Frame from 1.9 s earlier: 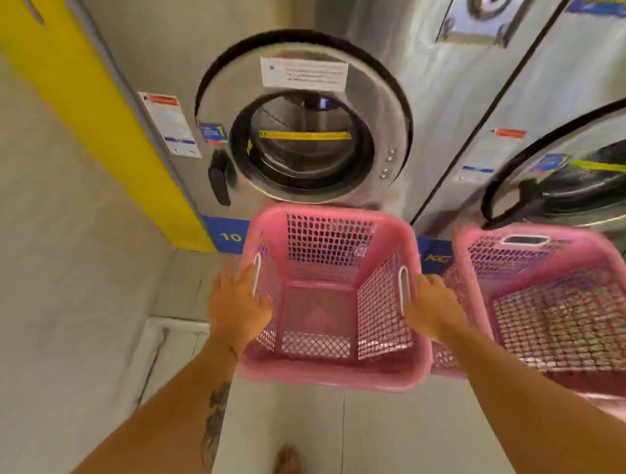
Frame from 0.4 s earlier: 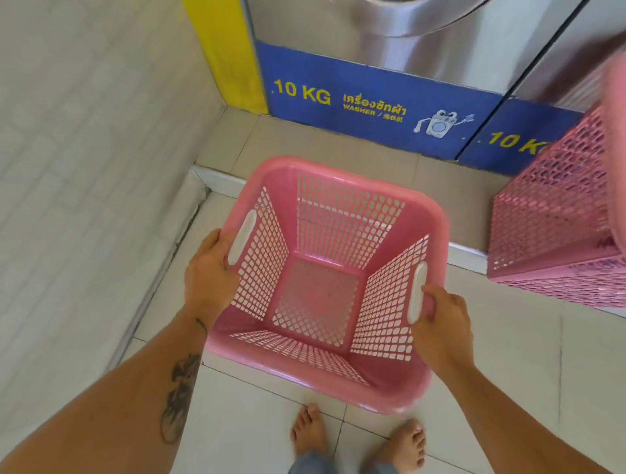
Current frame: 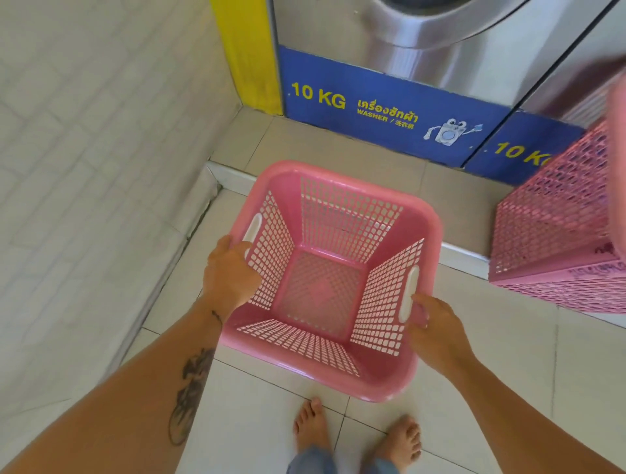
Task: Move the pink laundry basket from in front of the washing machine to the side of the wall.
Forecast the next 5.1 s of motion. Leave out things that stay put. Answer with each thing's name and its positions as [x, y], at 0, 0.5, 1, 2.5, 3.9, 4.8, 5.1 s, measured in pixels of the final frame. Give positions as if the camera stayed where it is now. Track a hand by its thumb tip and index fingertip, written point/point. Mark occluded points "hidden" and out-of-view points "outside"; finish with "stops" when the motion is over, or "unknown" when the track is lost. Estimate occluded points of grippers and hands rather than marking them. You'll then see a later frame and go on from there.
pink laundry basket: [328, 281] [313, 265] stops
pink laundry basket: [569, 215] [569, 215] [569, 215] [558, 335] [570, 336] stops
left hand: [250, 271]/[255, 243] [446, 227]/[474, 209] outside [529, 323]/[535, 281] outside outside outside
right hand: [418, 320]/[412, 294] [623, 313]/[616, 283] outside outside outside outside outside

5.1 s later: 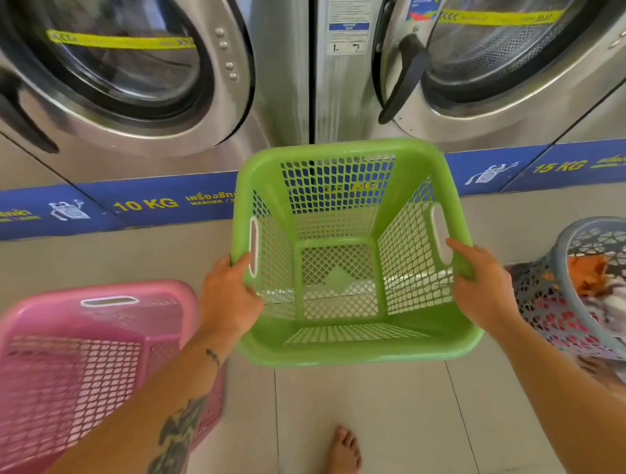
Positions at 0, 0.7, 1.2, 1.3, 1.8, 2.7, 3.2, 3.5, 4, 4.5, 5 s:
green laundry basket: [347, 256] [342, 339] [349, 337] [348, 337] [348, 348] [332, 318] [332, 318] [332, 318] [332, 318] hidden hidden
left hand: [243, 293]/[251, 257] [213, 393]/[220, 347] [248, 398]/[252, 350] [248, 399]/[252, 351] [226, 406]/[240, 376] outside outside outside outside outside unknown
right hand: [464, 283]/[448, 241] [441, 388]/[427, 340] [436, 378]/[422, 337] [428, 372]/[423, 337] [403, 387]/[404, 353] outside outside outside outside outside unknown

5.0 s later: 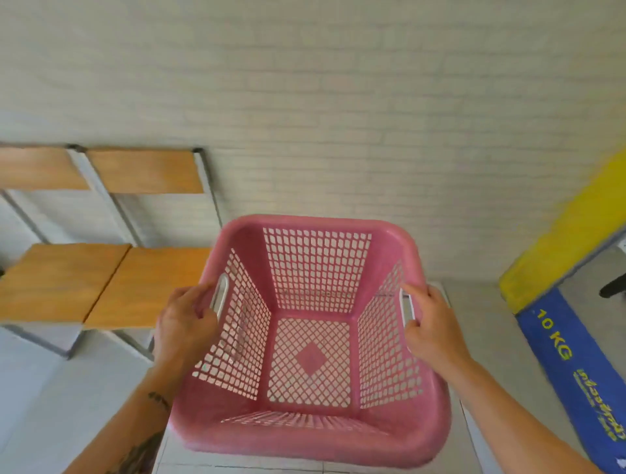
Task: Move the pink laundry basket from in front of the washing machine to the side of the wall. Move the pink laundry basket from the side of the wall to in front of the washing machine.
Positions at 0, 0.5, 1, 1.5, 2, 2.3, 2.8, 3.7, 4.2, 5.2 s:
pink laundry basket: [313, 340] [58, 431] outside outside outside outside outside outside stops
left hand: [205, 311]/[214, 283] outside outside outside outside outside outside outside outside outside
right hand: [415, 322]/[404, 281] [118, 364]/[110, 310] outside outside outside outside outside outside outside outside

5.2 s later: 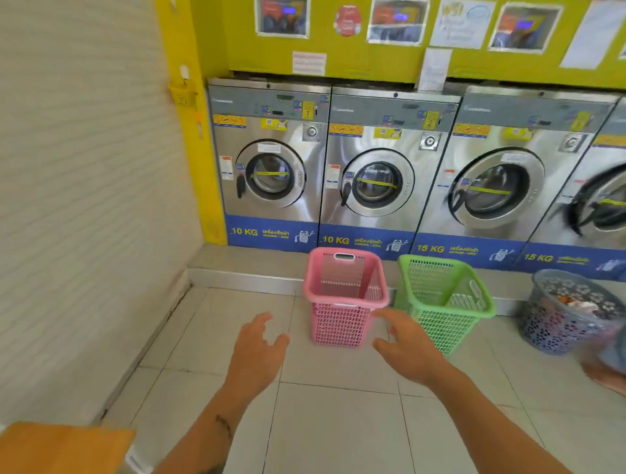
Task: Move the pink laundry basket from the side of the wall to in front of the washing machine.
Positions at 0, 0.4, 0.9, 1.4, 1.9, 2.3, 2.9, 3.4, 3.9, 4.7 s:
pink laundry basket: [344, 295] [344, 295] [344, 295] [344, 295] [345, 306] [330, 300] [270, 325] outside hidden hidden
left hand: [287, 330]/[274, 311] [346, 265]/[334, 252] [338, 237]/[330, 232] [325, 259]/[319, 254] [314, 274]/[315, 269] [304, 267]/[297, 263] [241, 337]/[226, 334] outside unknown
right hand: [375, 344]/[368, 314] [418, 271]/[414, 256] [393, 240]/[392, 233] [378, 267]/[378, 263] [380, 276]/[373, 271] [370, 249]/[363, 248] [309, 250]/[296, 249] [174, 409]/[126, 421] unknown

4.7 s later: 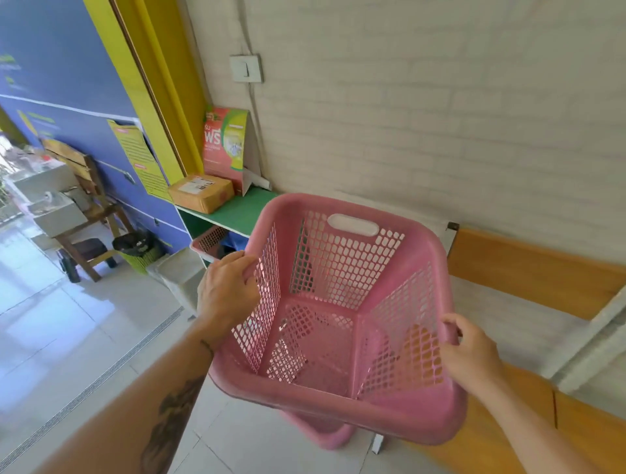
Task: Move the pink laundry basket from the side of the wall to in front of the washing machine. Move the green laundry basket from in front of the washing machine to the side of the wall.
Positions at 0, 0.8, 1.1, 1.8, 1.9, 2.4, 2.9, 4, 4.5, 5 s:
pink laundry basket: [335, 321] [315, 329] [309, 343] [318, 409] stops
left hand: [251, 275]/[262, 257] [267, 300]/[280, 289] [268, 314]/[280, 305] [307, 321]/[322, 316] [325, 332]/[344, 327] outside unknown
right hand: [448, 344]/[436, 315] [368, 361]/[372, 352] [347, 376]/[360, 364] [379, 412]/[395, 393] [398, 451]/[416, 425] unknown

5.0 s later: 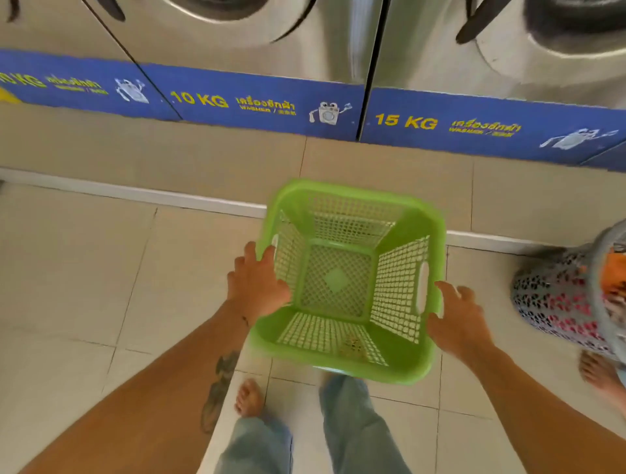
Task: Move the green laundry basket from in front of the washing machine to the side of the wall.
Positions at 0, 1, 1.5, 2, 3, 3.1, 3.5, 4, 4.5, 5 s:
green laundry basket: [347, 281] [203, 351] outside outside hidden hidden hidden hidden outside outside
left hand: [280, 283]/[270, 246] outside unknown
right hand: [430, 317]/[434, 282] [276, 319]/[240, 260] unknown

